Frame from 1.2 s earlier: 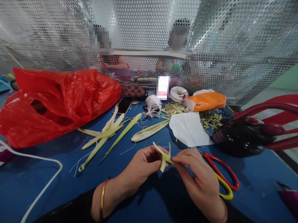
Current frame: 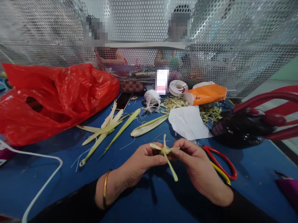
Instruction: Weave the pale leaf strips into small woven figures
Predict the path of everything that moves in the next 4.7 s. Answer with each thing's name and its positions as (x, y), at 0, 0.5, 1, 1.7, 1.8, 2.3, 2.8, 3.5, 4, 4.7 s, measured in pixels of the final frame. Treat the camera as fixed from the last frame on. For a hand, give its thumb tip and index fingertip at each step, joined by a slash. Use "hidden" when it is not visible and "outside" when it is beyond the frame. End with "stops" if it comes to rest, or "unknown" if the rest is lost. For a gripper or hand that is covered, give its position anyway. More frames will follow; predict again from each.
small woven leaf figure: (165, 151) (164, 157) (164, 157) (165, 153) (165, 154) (167, 180) (171, 184) (170, 168) (167, 154) (165, 154)
left hand: (172, 160)/(170, 154) (169, 160)/(165, 160) (169, 160)/(164, 160) (169, 155)/(168, 160) (169, 155)/(169, 160) (176, 172)/(170, 182) (178, 185)/(166, 195) (174, 164)/(174, 174) (174, 164)/(173, 153) (170, 157)/(168, 154)
right hand: (171, 149)/(174, 152) (170, 154)/(173, 161) (172, 152)/(176, 160) (172, 150)/(175, 156) (172, 150)/(175, 156) (167, 159)/(168, 166) (170, 160)/(170, 168) (178, 150)/(176, 151) (172, 159)/(171, 164) (171, 165)/(170, 177)

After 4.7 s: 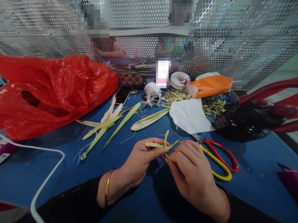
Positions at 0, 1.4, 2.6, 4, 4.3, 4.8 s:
left hand: (171, 150)/(169, 147) (164, 140)/(167, 144) (168, 146)/(170, 142) (168, 144)/(168, 147) (168, 144)/(169, 144) (170, 147)/(172, 153)
right hand: (172, 158)/(170, 169) (172, 148)/(172, 153) (169, 152)/(172, 163) (170, 151)/(169, 155) (169, 147)/(170, 154) (172, 144)/(175, 153)

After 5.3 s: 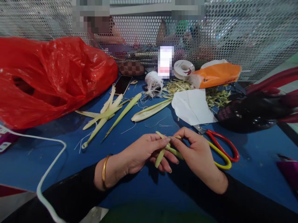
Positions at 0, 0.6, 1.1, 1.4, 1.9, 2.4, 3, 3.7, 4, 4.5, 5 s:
small woven leaf figure: (167, 146) (169, 146) (169, 143) (168, 143) (170, 144) (168, 143) (168, 144) (164, 132) stops
left hand: (172, 139)/(174, 148) (174, 143)/(173, 151) (173, 140)/(175, 149) (171, 143)/(174, 146) (177, 147)/(175, 151) (175, 141)/(175, 148) (174, 141)/(173, 150) (172, 136)/(171, 133) (171, 138)/(169, 134) (169, 137)/(167, 134) (167, 132)/(165, 135)
right hand: (172, 137)/(176, 144) (173, 136)/(179, 144) (172, 133)/(178, 141) (169, 136)/(173, 142) (173, 135)/(178, 144) (171, 135)/(177, 143) (170, 135)/(175, 143) (166, 145)/(165, 150) (166, 147)/(166, 154) (170, 138)/(170, 143) (168, 140)/(168, 147)

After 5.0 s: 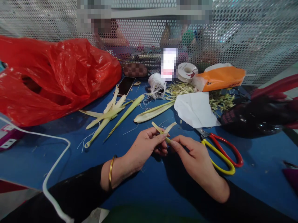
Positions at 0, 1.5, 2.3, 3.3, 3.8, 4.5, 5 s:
small woven leaf figure: (165, 134) (165, 141) (172, 132) (152, 140) stops
short white thread: (84, 141) (84, 141) (84, 141) (91, 134) (94, 130) (104, 134) (103, 138)
left hand: (170, 134)/(168, 137) (165, 132)/(162, 141) (153, 120)/(154, 126) (88, 133)/(94, 132) (93, 128)/(98, 130) (100, 136)/(108, 136) (91, 137)/(98, 137)
right hand: (171, 142)/(170, 149) (169, 143)/(168, 144) (181, 139)/(177, 134) (169, 162)/(165, 152) (117, 145)/(115, 143) (99, 137)/(101, 136) (108, 135)/(110, 138)

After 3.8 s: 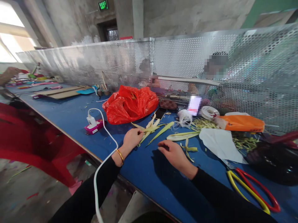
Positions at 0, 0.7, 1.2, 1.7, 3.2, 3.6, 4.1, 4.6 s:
pale leaf strip with curled tip: (148, 133) (148, 133) (148, 133) (148, 133) (148, 133) (148, 133) (147, 130) (166, 137)
broad pale leaf strip: (150, 129) (150, 129) (150, 129) (150, 129) (154, 115) (191, 162) (192, 148) (170, 125)
short white thread: (141, 135) (154, 137) (154, 139) (165, 155) (186, 161) stops
left hand: (143, 133)/(144, 136) (152, 137)/(155, 139) (146, 137)/(149, 139) (126, 128)/(130, 127) (148, 118)/(149, 118) (188, 158)/(189, 159) (142, 137)/(142, 140) (159, 139)/(160, 141)
right hand: (160, 147)/(157, 147) (154, 136)/(152, 138) (160, 137)/(160, 140) (181, 159)/(176, 159) (205, 163)/(200, 157) (203, 166)/(195, 165) (204, 160)/(205, 169) (179, 126)/(178, 128)

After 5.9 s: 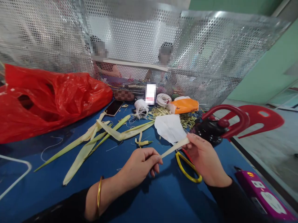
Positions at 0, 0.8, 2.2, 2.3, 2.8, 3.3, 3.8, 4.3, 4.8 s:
red and yellow scissors: (187, 162) (187, 162) (182, 157) (183, 155) (179, 147) (177, 160) (175, 162) (176, 163) (180, 156)
pale leaf strip with curled tip: (173, 149) (159, 181) (143, 172) (142, 171) (136, 163) (138, 152) (137, 143) (144, 141) (145, 142)
left hand: (163, 156)/(161, 166) (171, 171)/(167, 172) (156, 150)/(156, 155) (156, 149)/(155, 155) (151, 139)/(149, 147) (147, 138)/(148, 142) (146, 137)/(147, 139) (150, 141)/(152, 142) (151, 140)/(150, 142)
right hand: (186, 134)/(190, 144) (166, 153)/(171, 164) (180, 160)/(174, 148) (178, 160)/(174, 152) (172, 154)/(171, 139) (165, 171)/(165, 147) (165, 174)/(164, 148) (165, 168)/(165, 152) (169, 154)/(170, 145)

